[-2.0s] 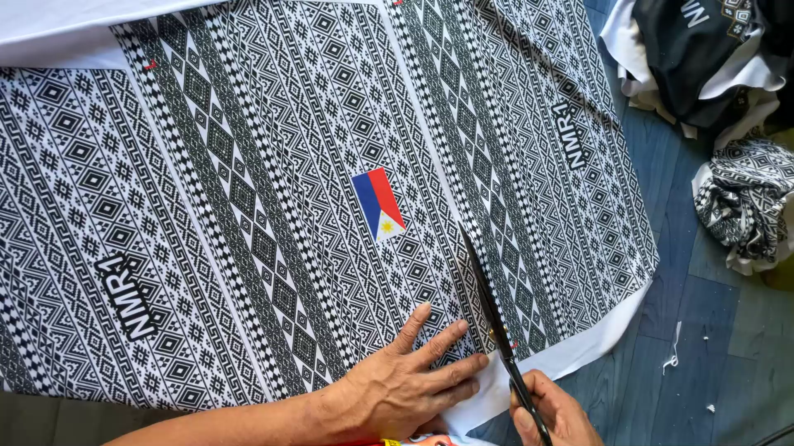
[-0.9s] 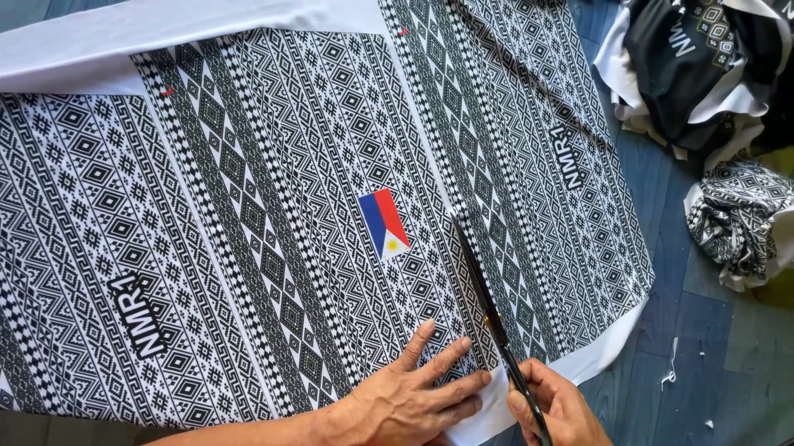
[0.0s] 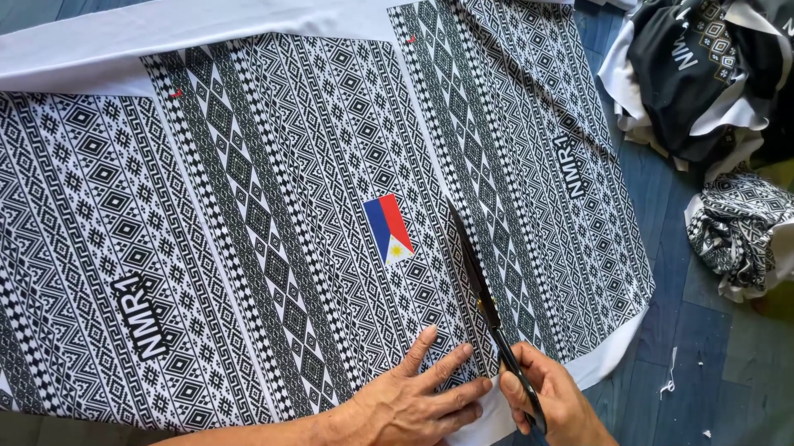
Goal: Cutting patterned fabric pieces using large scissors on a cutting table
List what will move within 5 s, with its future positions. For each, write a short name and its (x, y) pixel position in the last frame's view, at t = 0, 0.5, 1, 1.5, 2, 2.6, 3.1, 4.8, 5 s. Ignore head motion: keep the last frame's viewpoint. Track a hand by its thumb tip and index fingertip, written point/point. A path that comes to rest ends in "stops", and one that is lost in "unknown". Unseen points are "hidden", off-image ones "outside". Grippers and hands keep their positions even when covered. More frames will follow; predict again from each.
large black scissors: (489, 308) (481, 290) (476, 271) (472, 258) (463, 237) (461, 222) (452, 203) (432, 140) (428, 138)
left hand: (445, 426)/(482, 412) (453, 415)/(478, 409) (452, 420)/(477, 412) (456, 417)/(476, 409) (457, 417)/(480, 405) (455, 421)/(481, 405) (455, 423)/(490, 398) unknown
right hand: (503, 375)/(503, 381) (495, 349)/(500, 358) (493, 328)/(495, 346) (489, 314)/(497, 332) (482, 288)/(487, 302) (478, 271)/(482, 288) (473, 245)/(468, 264) (457, 182)/(451, 206) (452, 178)/(455, 200)

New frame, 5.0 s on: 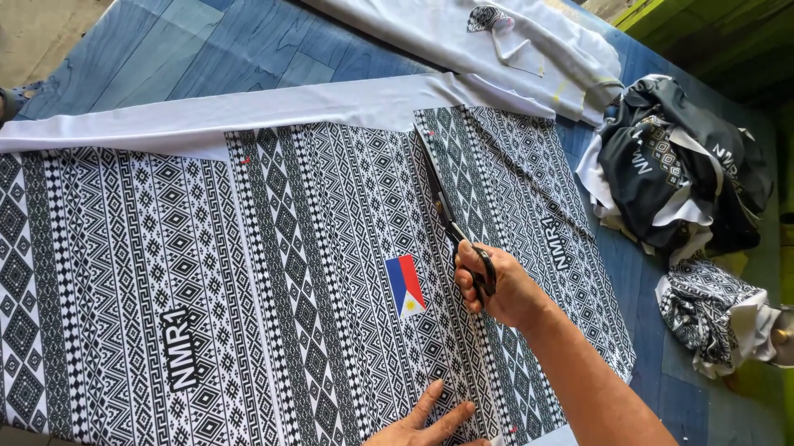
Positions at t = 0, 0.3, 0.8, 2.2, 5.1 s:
large black scissors: (443, 211) (440, 192) (428, 152) (509, 361) hidden
patterned fabric panel with flag: (366, 287) (366, 287) (366, 287) (423, 264) (480, 270)
patterned NMR1 fabric panel with wide white margin: (138, 323) (138, 323) (138, 323) (212, 301) (296, 323)
right hand: (461, 245)/(462, 263) (456, 214)/(450, 241) (436, 173)/(441, 198) (515, 424)/(529, 401) unknown

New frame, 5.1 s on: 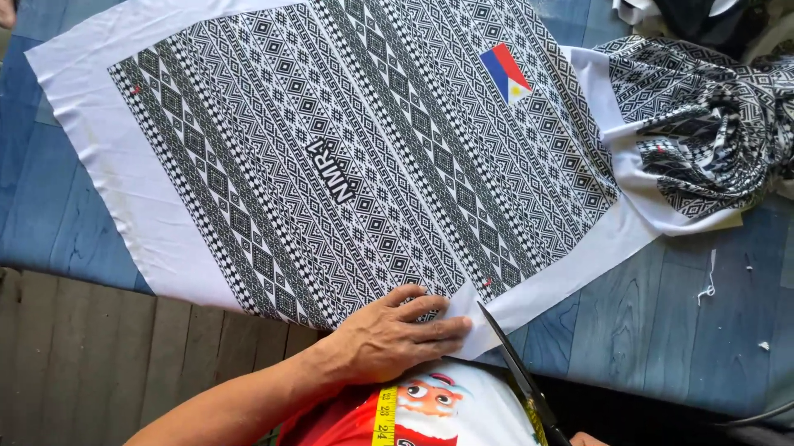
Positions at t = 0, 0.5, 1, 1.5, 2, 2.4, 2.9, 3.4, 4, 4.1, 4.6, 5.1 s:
large black scissors: hidden hidden (523, 371) (524, 367) (521, 354) (515, 336) (507, 316) (495, 304) (484, 283) (483, 282) (480, 275) (464, 260)
left hand: (438, 350)/(459, 343) (439, 348)/(461, 343) (436, 350)/(460, 343) (436, 351)/(459, 342) (437, 346)/(458, 339) (437, 348)/(458, 339) (438, 356)/(448, 346) (434, 350)/(445, 348) (377, 283)/(373, 202) stops

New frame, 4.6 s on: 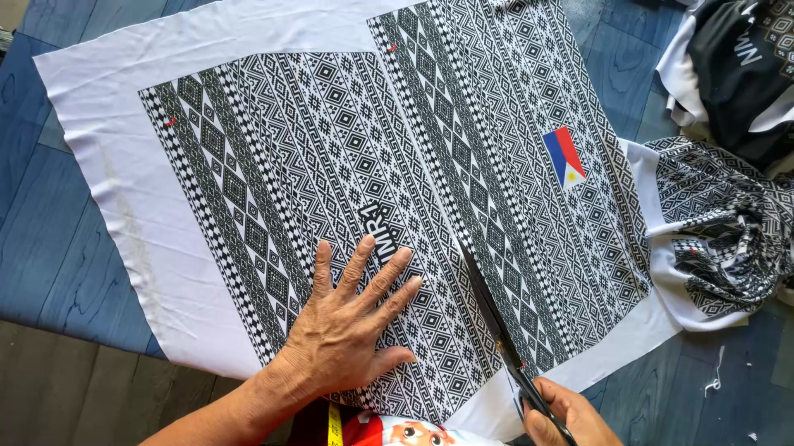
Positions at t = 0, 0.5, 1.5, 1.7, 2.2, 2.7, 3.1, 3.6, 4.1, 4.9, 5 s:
large black scissors: (506, 347) (494, 332) (473, 281) (470, 275) (465, 255) (459, 242) (449, 219) (436, 186) (431, 179) (416, 139) (413, 130)
right hand: (527, 414)/(532, 419) (512, 393)/(520, 408) (496, 336)/(490, 355) (491, 326)/(490, 349) (484, 306)/(492, 332) (477, 291)/(486, 311) (468, 267)/(480, 291) (458, 226)/(466, 260) (450, 222)/(460, 247) (434, 175)/(446, 208) (432, 162)/(438, 199)

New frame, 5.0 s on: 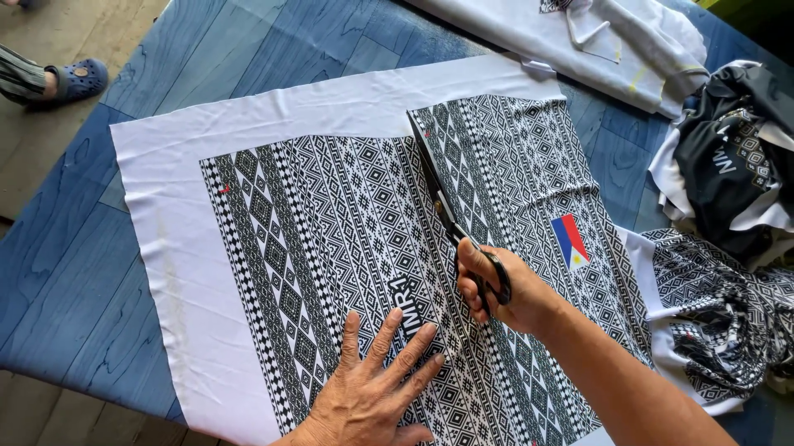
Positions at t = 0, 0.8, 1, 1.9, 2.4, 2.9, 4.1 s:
large black scissors: (444, 213) (437, 187) (434, 183) (486, 175) (775, 405) outside outside
patterned fabric panel with flag: (538, 253) (538, 253) (538, 253) (538, 253) (538, 253) (668, 304) hidden
patterned NMR1 fabric panel with wide white margin: (354, 301) (354, 301) (354, 301) (407, 317) (494, 362) (696, 251) outside
left hand: (434, 439)/(444, 359) (435, 439)/(443, 360) (436, 438)/(443, 359) (443, 376)/(430, 321) (547, 252)/(532, 233) (773, 244)/(787, 233) outside
right hand: (462, 244)/(462, 275) (450, 213)/(457, 245) (448, 208)/(451, 240) (505, 254)/(527, 250) outside outside (786, 432)/outside

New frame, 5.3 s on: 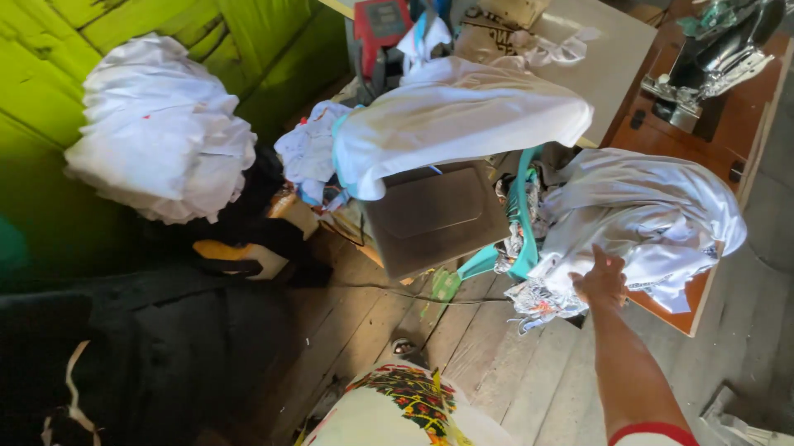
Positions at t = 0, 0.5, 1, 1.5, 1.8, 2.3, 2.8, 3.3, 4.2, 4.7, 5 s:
large uncut patterned fabric sheet: (645, 223) (627, 211) (592, 188) (511, 133) (131, 254) outside outside outside outside outside outside

